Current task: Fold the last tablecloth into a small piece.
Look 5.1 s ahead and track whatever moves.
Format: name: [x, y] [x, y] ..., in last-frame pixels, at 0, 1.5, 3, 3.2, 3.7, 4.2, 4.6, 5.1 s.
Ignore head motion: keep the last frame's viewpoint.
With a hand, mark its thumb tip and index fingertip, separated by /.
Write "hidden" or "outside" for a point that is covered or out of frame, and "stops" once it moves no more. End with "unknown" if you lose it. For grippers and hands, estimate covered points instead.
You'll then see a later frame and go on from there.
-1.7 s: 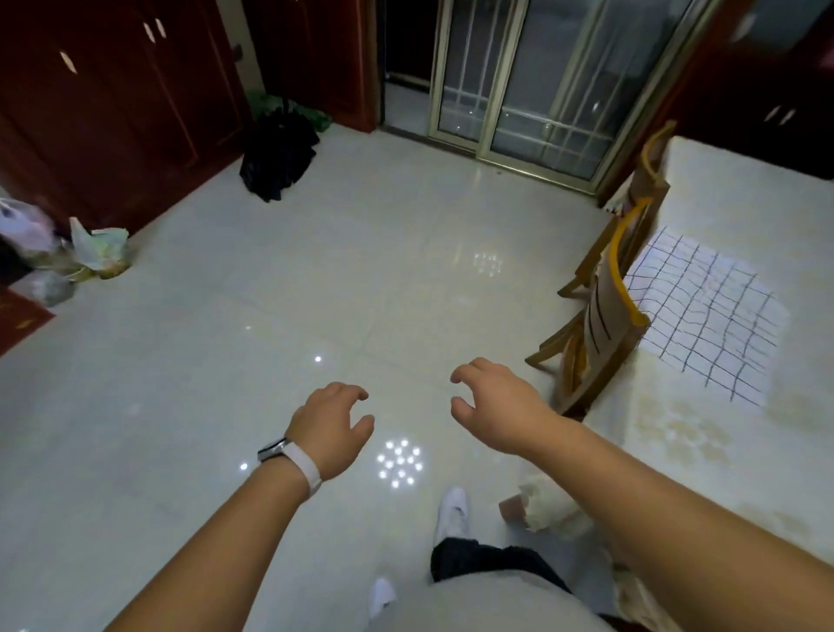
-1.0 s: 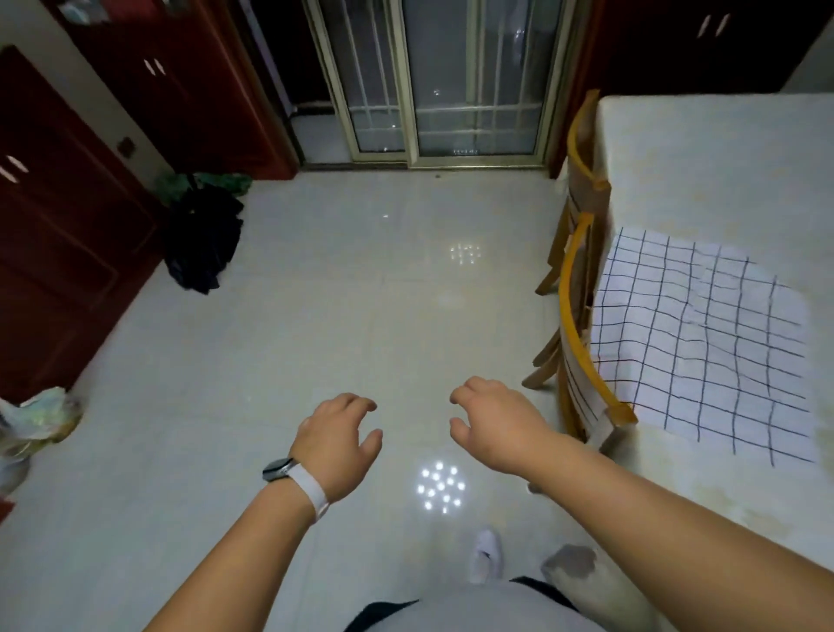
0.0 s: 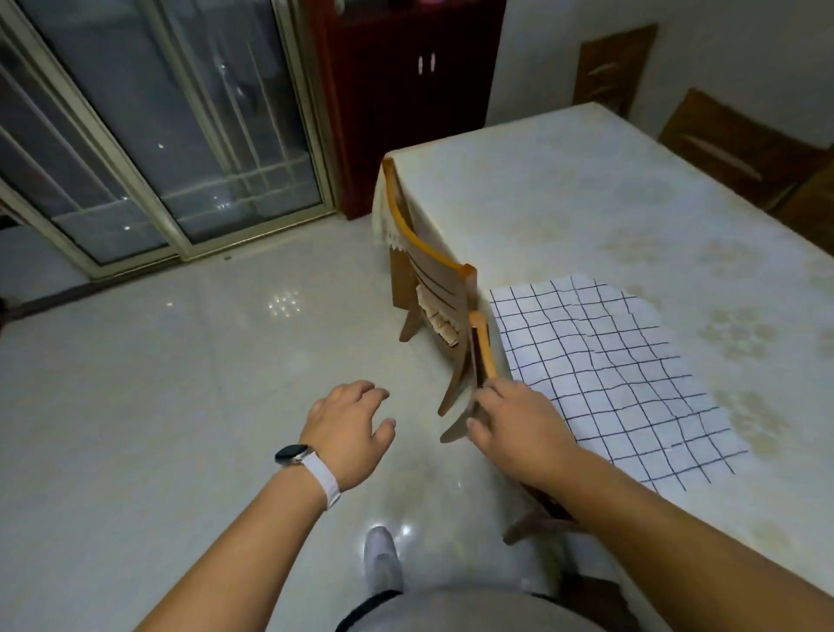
white checked tablecloth: [607, 375] [607, 375] [601, 376] [607, 375] [633, 372] [641, 365] [648, 353] [629, 357]
left hand: [391, 416]/[385, 391] [601, 326]/[602, 323] [654, 300]/[652, 302] [651, 281]/[646, 282] [653, 261]/[644, 264] [657, 253]/[646, 258] [652, 242]/[642, 250] [576, 284]/[566, 292]
right hand: [467, 418]/[469, 398] [679, 392]/[682, 394] [730, 405]/[730, 404] [753, 400]/[746, 398] [784, 374]/[777, 374] [793, 367]/[789, 373] [787, 396]/[790, 393] [705, 423]/[705, 428]

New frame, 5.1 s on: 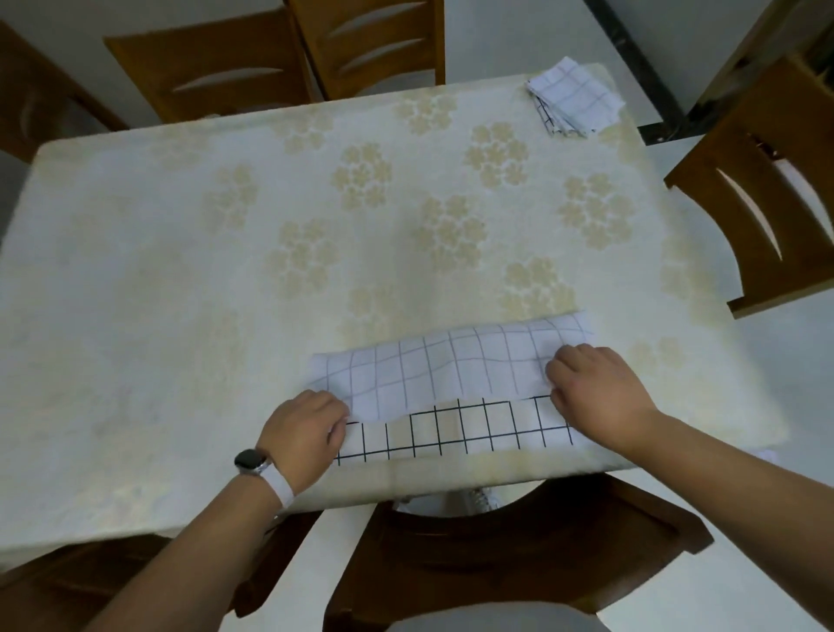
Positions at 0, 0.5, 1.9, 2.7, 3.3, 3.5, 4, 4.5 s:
white checked tablecloth: [450, 386] [450, 397] [475, 397] [500, 412] [496, 407] [490, 406] [500, 381] [482, 396]
left hand: [339, 418]/[340, 425] [343, 456]/[337, 466] [457, 400]/[442, 406] [586, 333]/[576, 323] [585, 351]/[581, 349] [589, 342]/[579, 345] [596, 286]/[584, 288] [525, 272]/[519, 278]
right hand: [564, 386]/[565, 385] [590, 462]/[559, 433] [590, 406]/[596, 392] [600, 396]/[618, 388] [596, 399]/[612, 383] [596, 399]/[606, 384] [638, 344]/[639, 351] [594, 342]/[591, 346]

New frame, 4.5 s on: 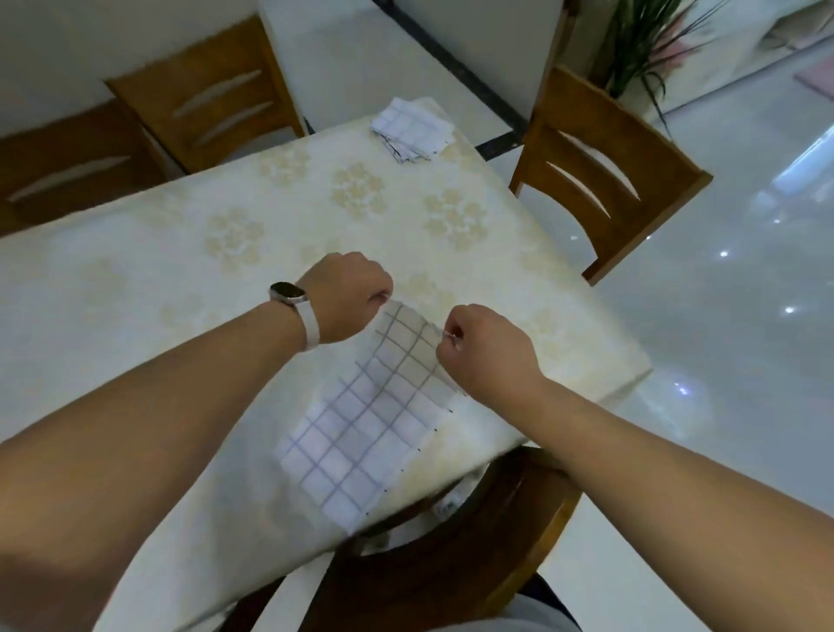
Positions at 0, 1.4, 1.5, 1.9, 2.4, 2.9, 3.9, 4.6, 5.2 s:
white checked tablecloth: [371, 414] [355, 437] [355, 436] [334, 458] [349, 451] [349, 439] [369, 430] [368, 424] [352, 419]
left hand: [381, 291]/[379, 297] [258, 483]/[281, 466] [258, 489]/[273, 472] [335, 372]/[339, 368] [364, 348]/[349, 362] [360, 339]/[355, 356] [355, 378]/[355, 362] [310, 401]/[308, 416] [349, 431]/[342, 400]
right hand: [450, 334]/[450, 338] [343, 541]/[332, 489] [335, 544]/[335, 491] [396, 436]/[405, 426] [397, 408]/[410, 408] [380, 391]/[404, 381] [413, 401]/[419, 373] [388, 479]/[382, 430] [373, 426]/[369, 389]

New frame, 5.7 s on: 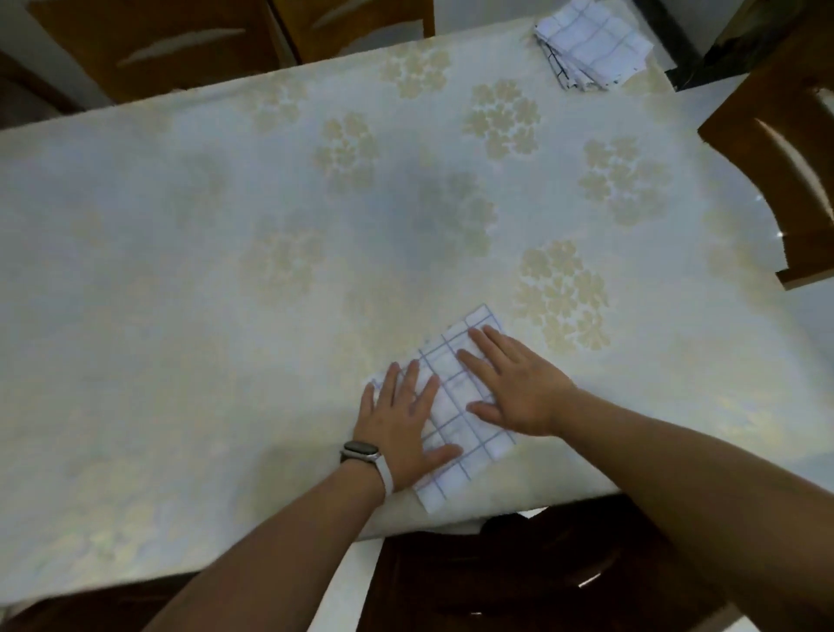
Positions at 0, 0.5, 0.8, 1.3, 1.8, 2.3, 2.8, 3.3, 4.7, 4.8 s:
white checked tablecloth: [446, 407] [454, 407] [461, 406] [467, 411] [476, 425] [446, 374] [408, 403] [435, 412] [442, 412] [442, 413]
left hand: [458, 444]/[433, 375] [431, 398]/[407, 361] [422, 376]/[393, 346] [409, 372]/[411, 373] [450, 381]/[446, 388] [409, 349]/[385, 374] [344, 372]/[317, 346] [366, 417]/[370, 401] [431, 444]/[430, 387] [429, 444]/[427, 392]
right hand: [466, 399]/[461, 342] [478, 382]/[467, 344] [463, 359]/[442, 322] [473, 342]/[457, 337] [503, 355]/[491, 353] [510, 342]/[535, 300] [474, 401]/[471, 358] [499, 387]/[486, 370] [466, 443]/[454, 388] [466, 444]/[453, 389]

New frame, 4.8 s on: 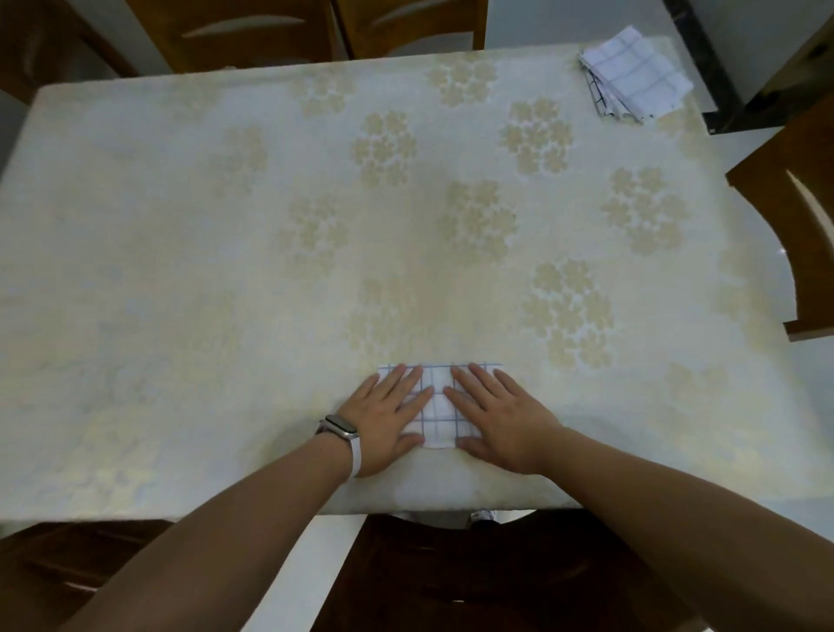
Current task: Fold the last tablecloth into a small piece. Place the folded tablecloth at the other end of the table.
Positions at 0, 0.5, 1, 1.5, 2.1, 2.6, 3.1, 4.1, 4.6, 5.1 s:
white checked tablecloth: [439, 405] [438, 405] [442, 411] [442, 419] [453, 480] [640, 575] outside outside outside outside
left hand: [422, 432]/[427, 383] [424, 434]/[425, 385] [405, 399]/[389, 384] [382, 412]/[382, 420] [385, 448]/[397, 432] [556, 509]/[568, 491] outside outside outside outside
right hand: [457, 437]/[452, 385] [453, 438]/[450, 385] [484, 394]/[488, 377] [490, 401]/[484, 397] [521, 499]/[513, 479] [742, 631]/[733, 588] outside outside outside outside

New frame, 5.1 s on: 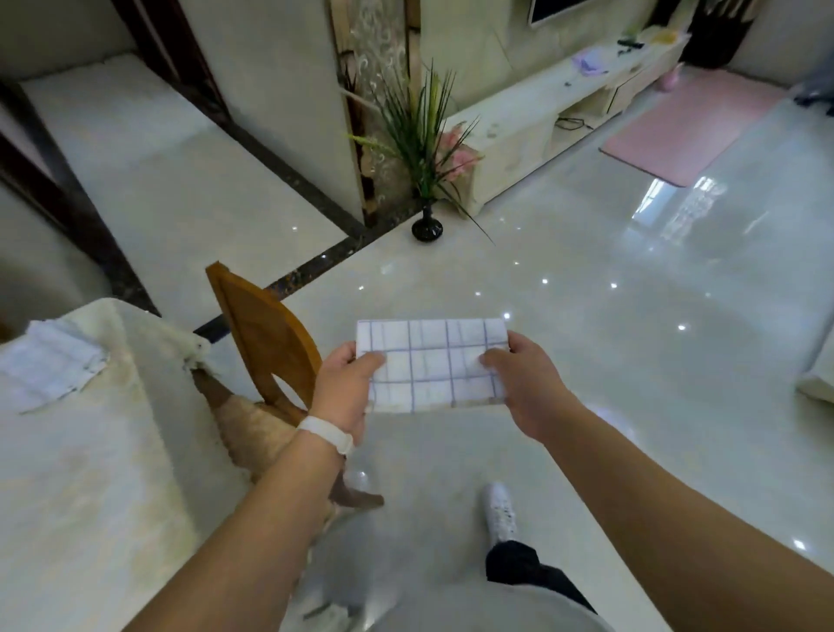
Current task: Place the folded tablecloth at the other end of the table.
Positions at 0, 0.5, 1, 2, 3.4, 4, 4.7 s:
white checked tablecloth: [431, 365] [459, 259] [387, 197] [222, 134] [27, 268] [32, 337] [45, 353]
left hand: [382, 357]/[384, 348] [415, 254]/[415, 245] [339, 188]/[340, 186] [184, 146]/[187, 146] [12, 302]/[20, 307] [45, 373]/[44, 369] [58, 382]/[60, 390]
right hand: [481, 361]/[473, 346] [499, 249]/[488, 237] [418, 189]/[407, 183] [237, 113]/[231, 122] [13, 236]/outside [5, 315]/[7, 323] [30, 333]/[17, 329]

